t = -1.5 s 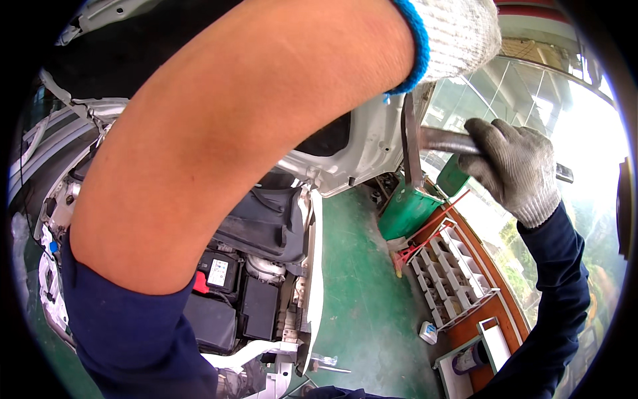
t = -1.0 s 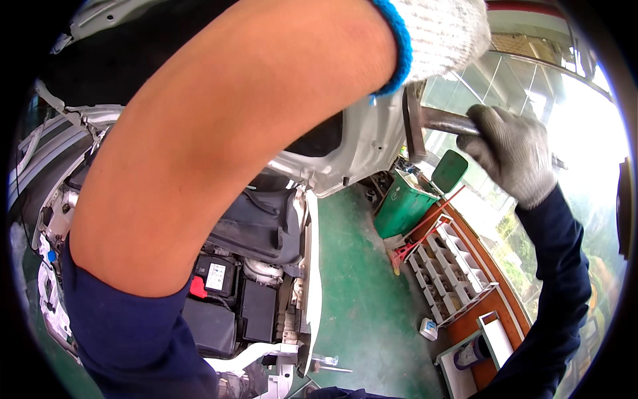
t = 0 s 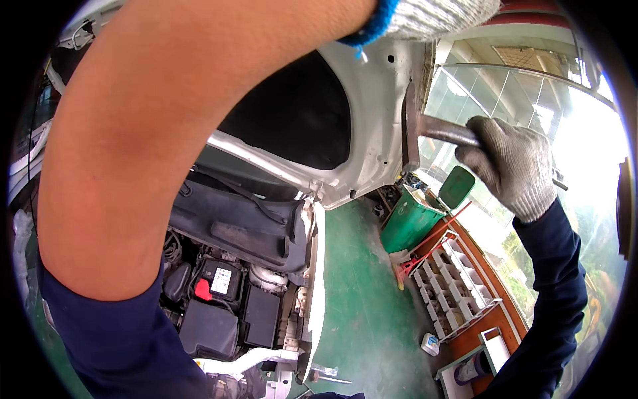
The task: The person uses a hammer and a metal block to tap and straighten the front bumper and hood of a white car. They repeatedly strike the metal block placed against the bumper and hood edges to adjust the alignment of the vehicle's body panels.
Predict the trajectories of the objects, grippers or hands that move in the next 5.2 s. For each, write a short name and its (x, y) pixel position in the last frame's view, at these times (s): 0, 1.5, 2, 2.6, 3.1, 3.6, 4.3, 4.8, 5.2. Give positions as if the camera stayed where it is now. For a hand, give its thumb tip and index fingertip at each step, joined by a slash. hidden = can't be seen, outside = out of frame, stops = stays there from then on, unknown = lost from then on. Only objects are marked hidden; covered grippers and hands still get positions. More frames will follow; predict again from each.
metal body hammer: (451, 132) (418, 300) (373, 336) (363, 321) (353, 308) (352, 351) outside outside outside
right hand: (456, 162)/(475, 134) (422, 313)/(429, 312) (377, 344)/(378, 343) (363, 354)/(362, 356) (353, 324)/(348, 321) (353, 363)/(353, 364) outside outside outside

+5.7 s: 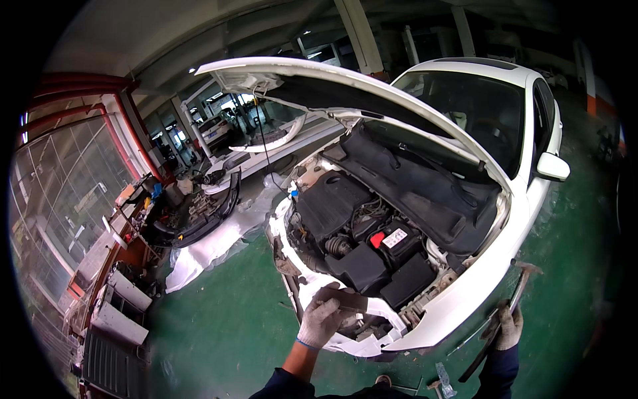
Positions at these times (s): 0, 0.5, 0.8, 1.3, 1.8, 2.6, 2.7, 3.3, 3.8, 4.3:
metal body hammer: (516, 296) (521, 185) (509, 131) (493, 63) (365, 36) (333, 47) (338, 16) (334, 47) (330, 42) (332, 42)
flat rectangular metal block: (347, 300) (280, 168) (274, 157) (286, 134) (271, 98) (277, 96) (278, 97) (278, 96) (276, 96) (267, 95)
left hand: (337, 305)/(342, 288) (262, 186)/(250, 169) (254, 176)/(248, 166) (273, 145)/(260, 140) (266, 108)/(256, 105) (272, 106)/(262, 106) (273, 106)/(262, 106) (273, 107)/(264, 105) (273, 107)/(268, 103) (264, 107)/(255, 105)
right hand: (505, 310)/(501, 307) (517, 205)/(507, 199) (512, 150)/(497, 149) (491, 83)/(477, 79) (381, 47)/(372, 33) (348, 52)/(333, 32) (351, 28)/(342, 6) (347, 56)/(332, 33) (350, 55)/(330, 27) (357, 56)/(335, 32)

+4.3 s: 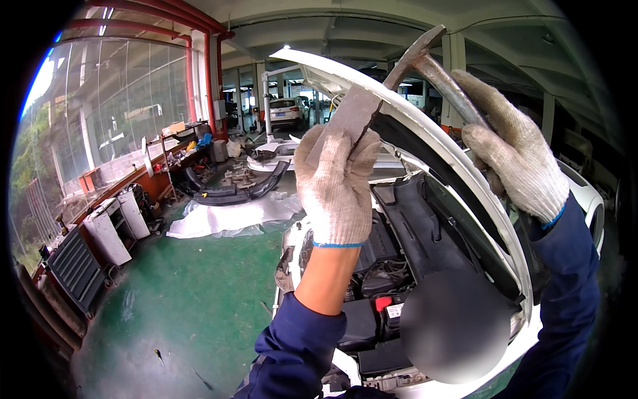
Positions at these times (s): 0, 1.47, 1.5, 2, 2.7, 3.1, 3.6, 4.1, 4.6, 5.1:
metal body hammer: (454, 97) (457, 73) (464, 62) (460, 100) (457, 93) (455, 108) (478, 101) (476, 99) (464, 113) (472, 99)
flat rectangular metal block: (348, 123) (351, 124) (349, 125) (360, 128) (367, 132) (363, 135) (378, 138) (373, 141) (376, 137) (373, 136)
left hand: (338, 137)/(329, 126) (337, 136)/(337, 130) (337, 136)/(337, 130) (345, 141)/(341, 132) (350, 146)/(341, 134) (354, 149)/(345, 137) (359, 153)/(354, 142) (358, 153)/(353, 142) stops
right hand: (477, 133)/(460, 85) (473, 104)/(460, 58) (475, 96)/(463, 52) (478, 134)/(462, 91) (470, 129)/(460, 82) (470, 133)/(461, 84) (501, 127)/(489, 80) (492, 131)/(480, 86) (486, 133)/(477, 82) (483, 139)/(473, 94)

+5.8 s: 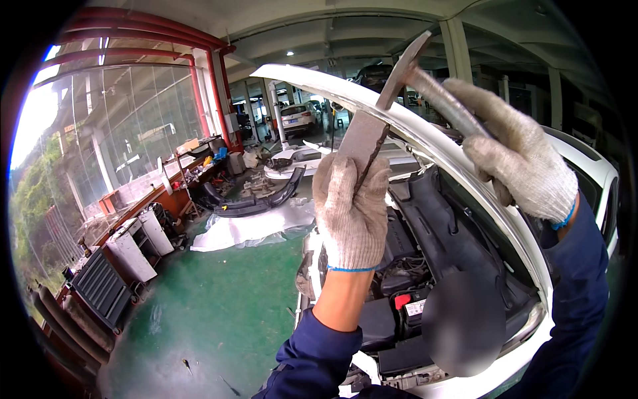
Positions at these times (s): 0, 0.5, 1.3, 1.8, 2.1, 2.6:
metal body hammer: (449, 107) (458, 101) (470, 101) (501, 79) (474, 126) (479, 140)
flat rectangular metal block: (360, 146) (354, 145) (358, 149) (376, 162) (378, 159) (382, 164)
left hand: (341, 165)/(343, 153) (339, 162)/(339, 151) (343, 168)/(345, 155) (360, 178)/(362, 166) (363, 176)/(363, 165) (365, 179)/(372, 169)
right hand: (471, 132)/(461, 82) (479, 142)/(465, 87) (491, 147)/(477, 89) (506, 134)/(497, 78) (493, 171)/(481, 109) (500, 176)/(491, 113)

